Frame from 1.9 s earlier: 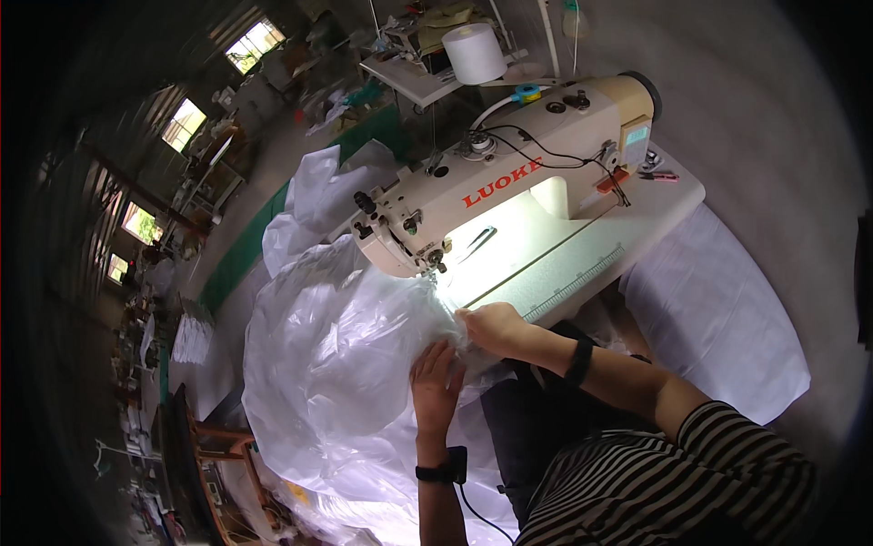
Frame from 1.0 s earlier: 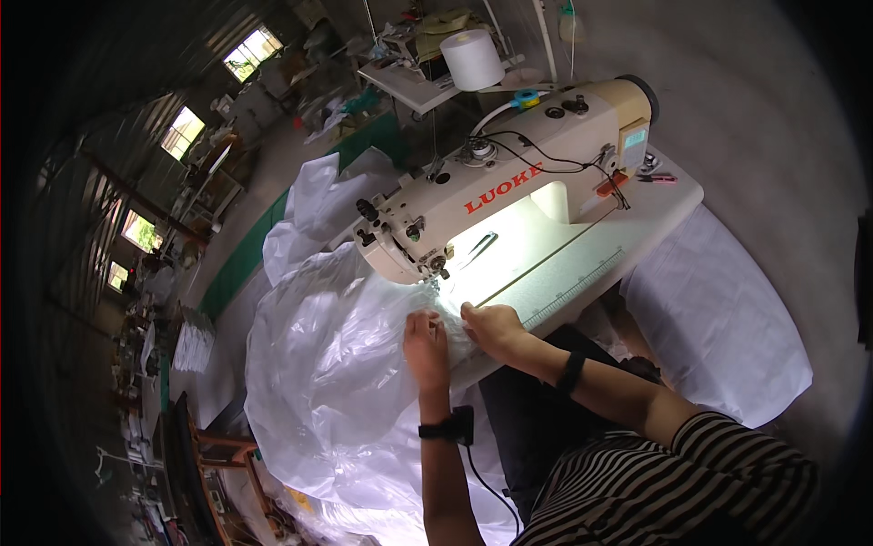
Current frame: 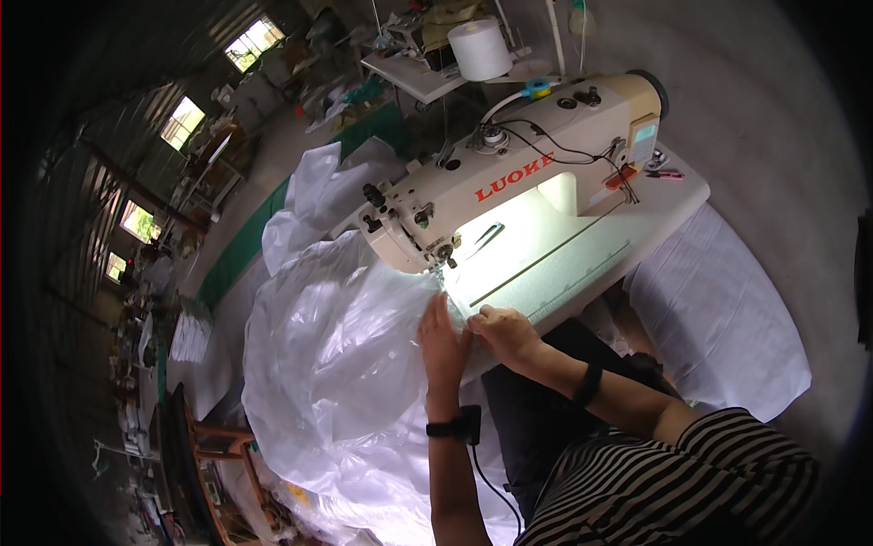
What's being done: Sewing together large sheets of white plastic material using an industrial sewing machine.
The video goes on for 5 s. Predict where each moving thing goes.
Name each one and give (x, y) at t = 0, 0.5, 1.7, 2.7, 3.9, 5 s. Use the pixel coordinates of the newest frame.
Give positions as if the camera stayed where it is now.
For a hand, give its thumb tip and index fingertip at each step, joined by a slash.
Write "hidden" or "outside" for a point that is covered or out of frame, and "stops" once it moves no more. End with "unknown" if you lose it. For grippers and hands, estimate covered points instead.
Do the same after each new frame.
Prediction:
translucent plastic sheet: (348, 362) (347, 361) (329, 361) (315, 358) (330, 423) (287, 440)
dark metal thread snips: (487, 238) (487, 238) (487, 238) (495, 268) (516, 273) (516, 273)
left hand: (464, 322)/(445, 301) (471, 344)/(470, 329) (427, 309)/(426, 289) (395, 310)/(379, 295) (423, 386)/(414, 372) (438, 415)/(385, 431)
right hand: (479, 332)/(477, 325) (482, 331)/(484, 327) (460, 303)/(457, 300) (489, 271)/(499, 269) (450, 372)/(416, 355) (92, 142)/(99, 148)

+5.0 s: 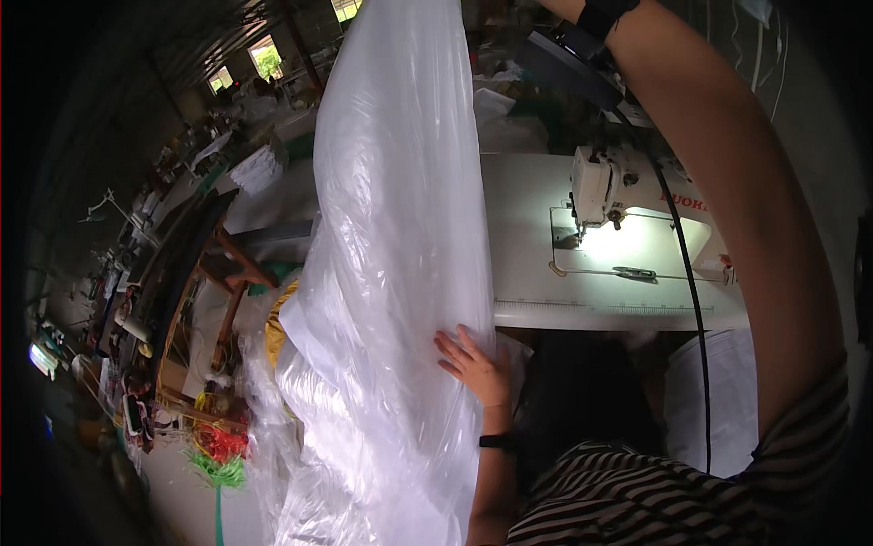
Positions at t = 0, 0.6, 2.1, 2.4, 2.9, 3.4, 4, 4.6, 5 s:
translucent plastic sheet: (398, 259) (360, 269) (435, 293) (468, 288) (495, 273) (528, 307) (632, 282) stops
white woven plastic sheet: (712, 403) (712, 403) (712, 403) (712, 403) (712, 403) (712, 403) (712, 403) (712, 403) (756, 424)
left hand: (501, 346)/(457, 327) (414, 370)/(387, 358) (521, 436)/(536, 416) (575, 448)/(582, 431) (474, 276)/(463, 251) (493, 243)/(491, 226) (617, 370)/(625, 363) (673, 377)/(671, 372) (697, 381)/(692, 377)
right hand: outside outside (570, 267)/(588, 273) (567, 358)/(565, 368) (567, 359)/(562, 360) (621, 362)/(618, 359) (659, 352)/(660, 352) (727, 365)/(729, 359) (700, 388)/(707, 379)

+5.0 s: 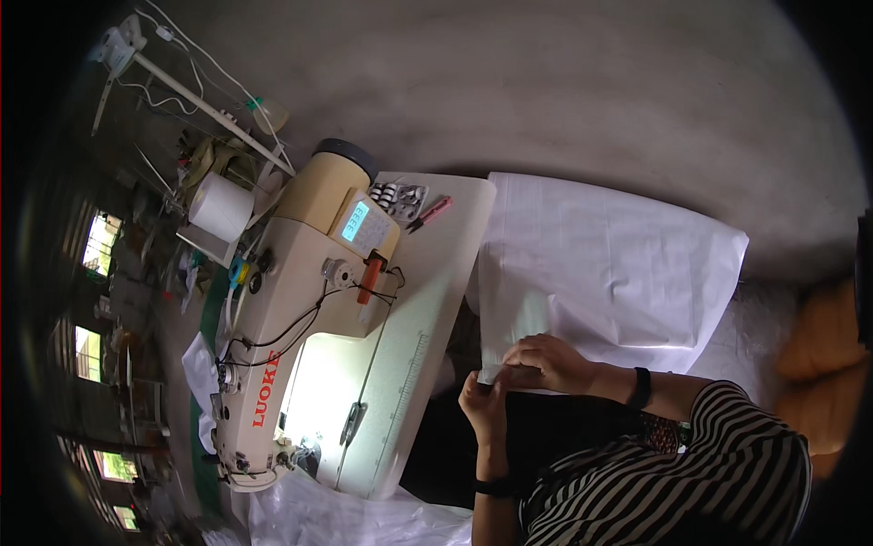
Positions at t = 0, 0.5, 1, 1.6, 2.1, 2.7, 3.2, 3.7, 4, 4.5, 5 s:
white woven plastic sheet: hidden (501, 334) (502, 362) (543, 332) (515, 329) (557, 341) (567, 360) (265, 543) outside outside outside
white woven plastic sheet: (614, 280) (619, 275) (616, 271) (652, 289) (623, 296) (656, 295) (733, 264) (615, 247) (595, 251) stops
left hand: (505, 371)/(497, 378) (484, 384)/(460, 380) (469, 370)/(468, 371) (561, 444)/(576, 431) (537, 331)/(545, 323) (606, 367)/(596, 336) (532, 414)/(535, 378) (450, 529)/(437, 493) outside outside outside
right hand: (513, 382)/(508, 364) (566, 285)/(563, 296) (737, 179)/(727, 177) (604, 243)/(615, 194) (588, 311)/(581, 294) (651, 270)/(649, 255) (755, 209)/(755, 183) (630, 260)/(618, 240) (482, 371)/(456, 337) outside outside/(280, 540)

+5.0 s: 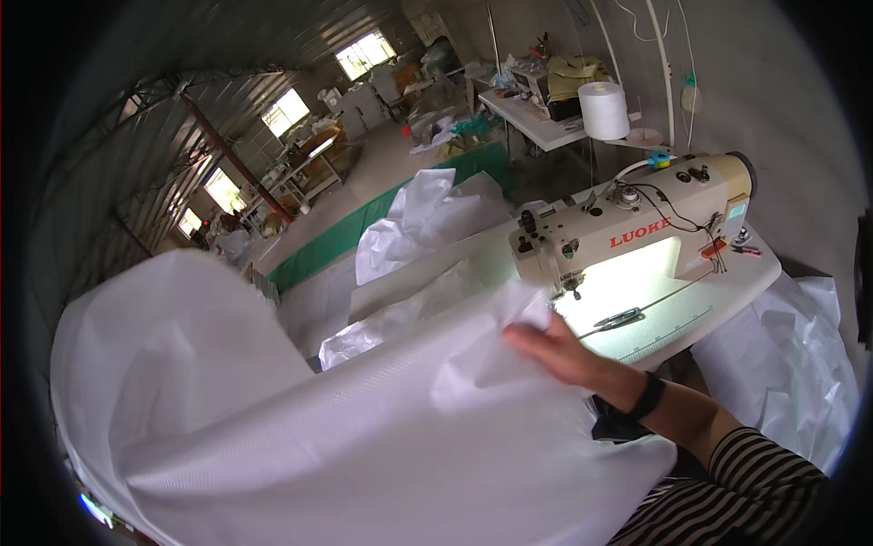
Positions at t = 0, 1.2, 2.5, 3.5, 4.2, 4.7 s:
translucent plastic sheet: (389, 325) (389, 325) (389, 325) (382, 290) (401, 301) (463, 338)
white woven plastic sheet: (368, 437) (568, 448) (459, 373) (459, 374) (470, 385) (524, 416)
left hand: (350, 497)/(339, 469) (564, 408)/(564, 392) (448, 287)/(443, 282) (445, 289)/(443, 286) (452, 294)/(449, 291) (531, 341)/(527, 339)
right hand: (506, 340)/(497, 333) (559, 512)/(526, 504) (546, 422)/(528, 406) (577, 416)/(592, 409) (556, 432)/(555, 434) (622, 437)/(617, 422)

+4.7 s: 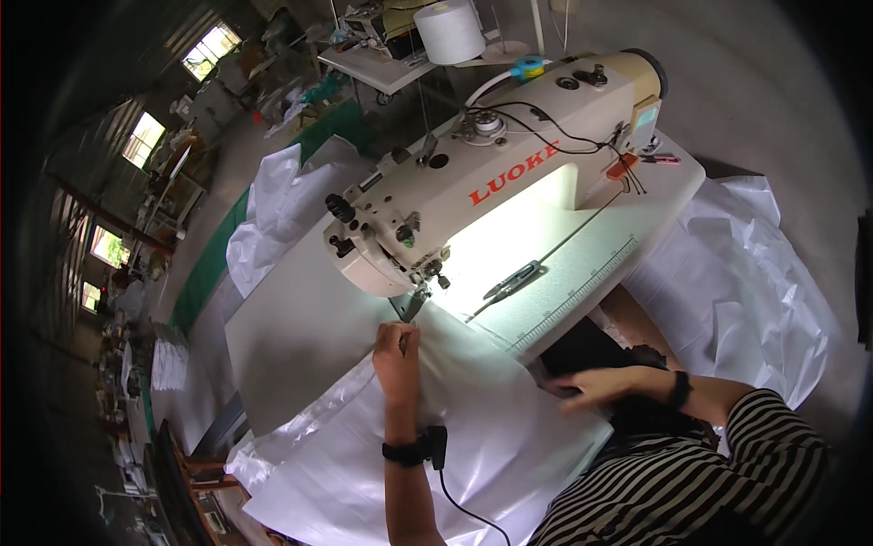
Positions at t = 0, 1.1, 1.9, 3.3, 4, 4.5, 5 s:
translucent plastic sheet: (293, 437) (302, 441) (299, 442) (294, 424) (281, 430) (275, 428) (337, 502)
white woven plastic sheet: (436, 437) (441, 448) (438, 454) (409, 457) (402, 456) (397, 444) (402, 440)
left hand: (416, 334)/(410, 334) (416, 328)/(411, 326) (435, 327)/(441, 317) (457, 346)/(435, 315) (456, 330)/(434, 306) (445, 330)/(435, 307) unknown
right hand: (562, 412)/(550, 387) (515, 404)/(514, 403) (529, 403)/(502, 375) (489, 379)/(476, 362) (480, 362)/(480, 354) (470, 334)/(475, 333) (442, 265)/(451, 265)

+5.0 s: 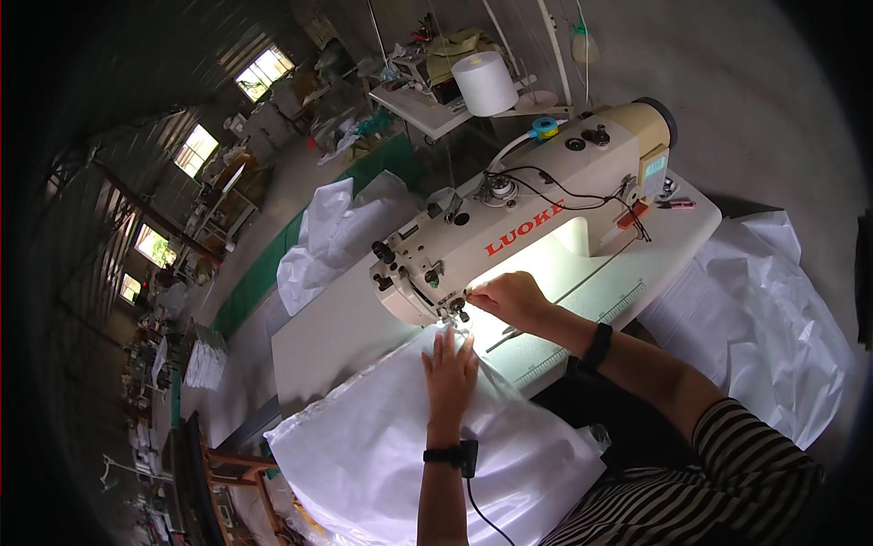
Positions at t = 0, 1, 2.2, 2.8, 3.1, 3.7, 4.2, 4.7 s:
translucent plastic sheet: (346, 481) outside outside outside outside outside outside outside
white woven plastic sheet: (422, 451) (431, 447) (432, 469) (430, 479) (426, 476) (413, 462) (401, 441) (391, 431)
right hand: (470, 301)/(479, 302) (588, 478)/(584, 473) outside/(575, 542) (589, 539)/(587, 533) outside (522, 419)/(506, 386) (498, 387)/(483, 357) (488, 379)/(473, 351)

